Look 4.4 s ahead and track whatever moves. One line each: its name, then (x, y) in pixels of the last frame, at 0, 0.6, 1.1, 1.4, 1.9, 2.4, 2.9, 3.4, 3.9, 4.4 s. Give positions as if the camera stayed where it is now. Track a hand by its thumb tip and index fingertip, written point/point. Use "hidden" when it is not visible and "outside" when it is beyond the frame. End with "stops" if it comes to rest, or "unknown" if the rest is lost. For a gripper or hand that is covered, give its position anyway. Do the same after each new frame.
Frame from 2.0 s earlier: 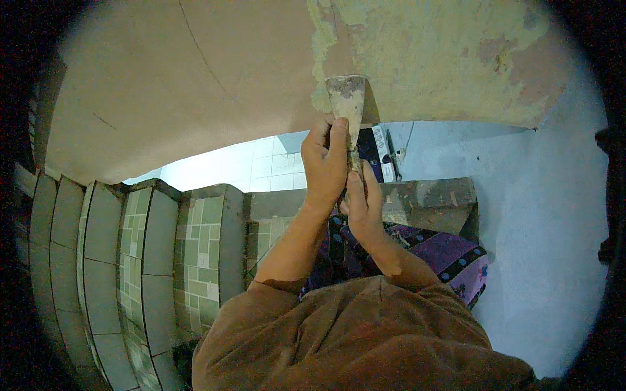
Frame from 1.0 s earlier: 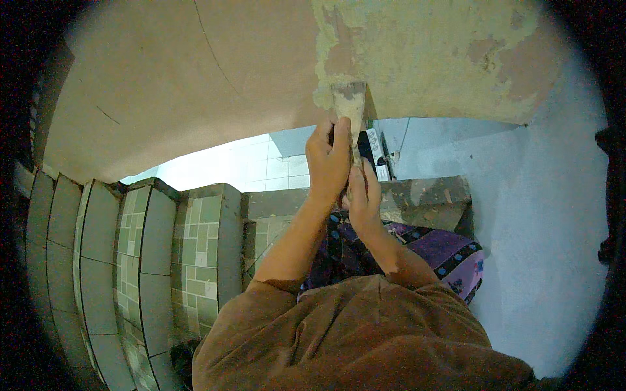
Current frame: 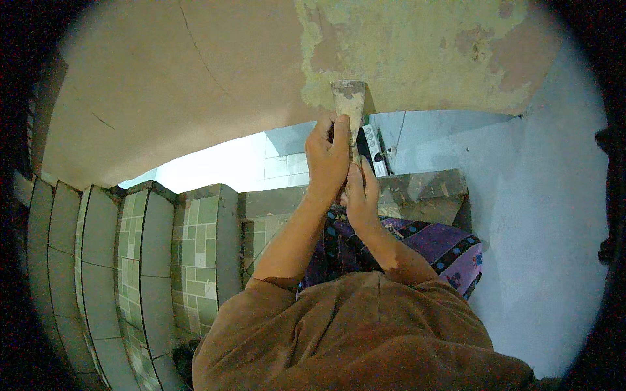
paint-stained metal scraper: (354, 135) (352, 124) (347, 128) (348, 129) (466, 141) hidden hidden hidden hidden (475, 108)
left hand: (342, 116)/(343, 127) (339, 108)/(340, 119) (334, 112)/(336, 125) (336, 110)/(337, 125) (200, 83)/(208, 60) (105, 20)/(105, 6) (111, 69)/(105, 57) (102, 109)/(92, 97) (107, 148)/(93, 137) (85, 127)/(57, 121)
right hand: (352, 161)/(344, 158) (347, 163)/(348, 149) (342, 158)/(336, 159) (345, 157)/(337, 158) (434, 155)/(429, 149) unknown

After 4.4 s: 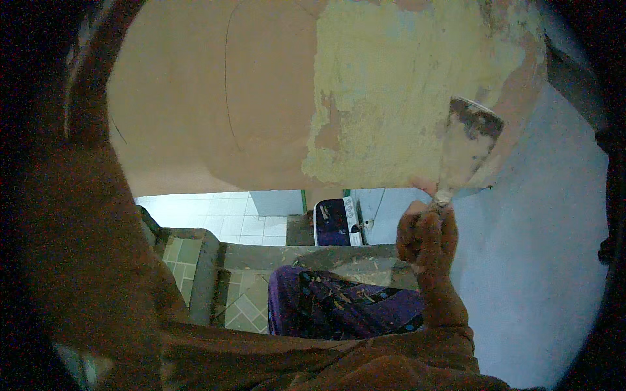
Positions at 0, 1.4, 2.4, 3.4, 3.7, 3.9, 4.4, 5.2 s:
paint-stained metal scraper: (447, 186) (346, 204) (338, 196) (366, 197) (371, 175) (351, 169) (338, 160) (339, 161)
left hand: (114, 128)/(89, 105) (302, 95)/(296, 59) (302, 101)/(296, 65) (303, 100)/(295, 64) (303, 102)/(294, 67) (301, 106)/(295, 72) (297, 110)/(273, 76) (296, 110)/(273, 77)
right hand: (429, 206)/(414, 189) (341, 215)/(338, 215) (330, 211)/(327, 203) (361, 218)/(365, 196) (364, 205)/(371, 175) (353, 198)/(351, 169) (340, 195)/(338, 159) (344, 189)/(337, 158)

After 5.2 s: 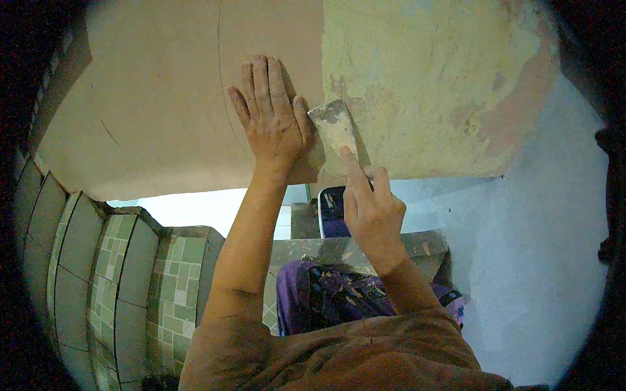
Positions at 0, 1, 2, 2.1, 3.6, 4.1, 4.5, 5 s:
paint-stained metal scraper: (347, 152) (346, 148) (349, 149) (348, 148) (358, 149) (353, 142) (360, 146) (356, 137)
right hand: (353, 182)/(346, 149) (353, 181)/(346, 146) (357, 188)/(348, 147) (357, 187)/(347, 147) (367, 179)/(352, 141) (368, 179)/(352, 140) (369, 176)/(353, 138) (370, 172)/(354, 135)

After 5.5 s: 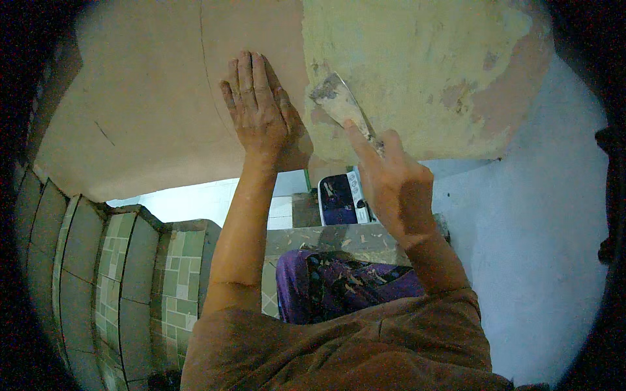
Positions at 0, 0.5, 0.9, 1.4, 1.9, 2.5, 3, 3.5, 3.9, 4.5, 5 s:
paint-stained metal scraper: (355, 126) (352, 120) (355, 119) (343, 106) (352, 124) (370, 152) (350, 164) (355, 171) (353, 176) (350, 166) (353, 178)
right hand: (368, 161)/(350, 121) (372, 157)/(350, 121) (370, 156)/(350, 117) (359, 145)/(338, 107) (367, 161)/(348, 124) (368, 187)/(367, 149) (345, 204)/(341, 193) (347, 208)/(339, 204) (343, 213)/(338, 204) (340, 210)/(338, 198) (340, 219)/(335, 209)

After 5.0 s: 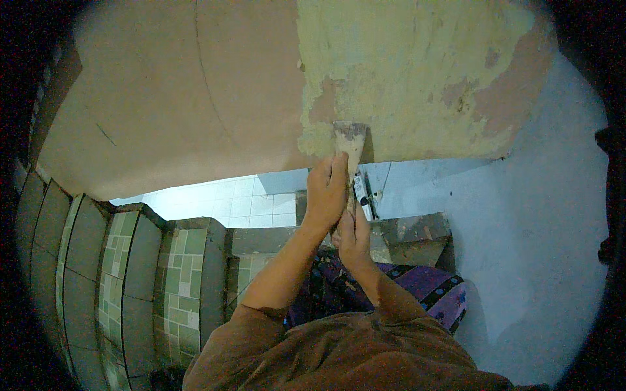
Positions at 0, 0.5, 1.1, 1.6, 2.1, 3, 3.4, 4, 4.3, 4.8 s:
paint-stained metal scraper: (351, 174) (351, 173) (351, 170) (354, 170) (353, 156) (350, 170) (347, 168) (345, 192) (361, 194) (359, 196)
left hand: (341, 155)/(343, 171) (343, 148)/(347, 166) (341, 147)/(345, 165) (343, 143)/(345, 160) (342, 135)/(348, 154) (339, 142)/(345, 162) (336, 143)/(338, 164) (334, 171)/(340, 188) (350, 174)/(354, 190) (348, 175)/(349, 196)
right hand: (339, 215)/(334, 205) (341, 209)/(335, 204) (341, 211)/(334, 201) (345, 205)/(339, 196) (345, 200)/(338, 196) (338, 206)/(334, 199) (338, 207)/(334, 203) (422, 254)/(431, 225) (460, 280)/(479, 249) (463, 281)/(487, 253)

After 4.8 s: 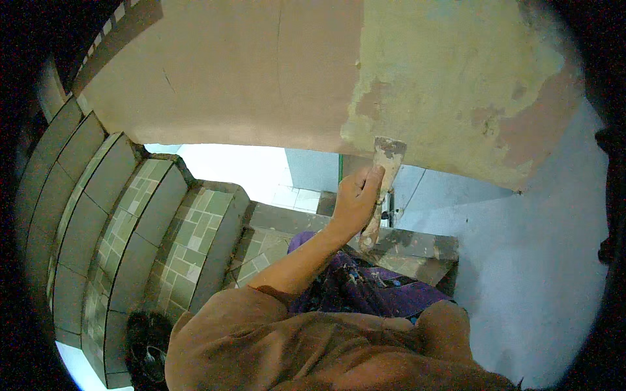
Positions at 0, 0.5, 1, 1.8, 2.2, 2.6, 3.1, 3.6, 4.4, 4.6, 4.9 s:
paint-stained metal scraper: (382, 189) (373, 186) (402, 147) (469, 58) (473, 56) (474, 59) (473, 47) (470, 52) (460, 66) (456, 75) (448, 72)
left hand: (377, 167)/(374, 188) (366, 165)/(367, 182) (394, 123)/(394, 141) (420, 57)/(413, 14) (422, 59)/(423, 18) (420, 62)/(426, 22) (419, 59)/(424, 20) (416, 58)/(424, 20) (415, 65)/(413, 25) (405, 82)/(411, 47) (397, 100)/(407, 69)
right hand: (460, 282)/(486, 260) (455, 275)/(483, 253) (391, 199)/(408, 166) (462, 89)/(472, 59) (470, 79)/(476, 54) (472, 87)/(478, 64) (471, 74)/(476, 51) (468, 72)/(471, 51) (459, 94)/(462, 69) (452, 109)/(456, 82) (445, 106)/(450, 78)

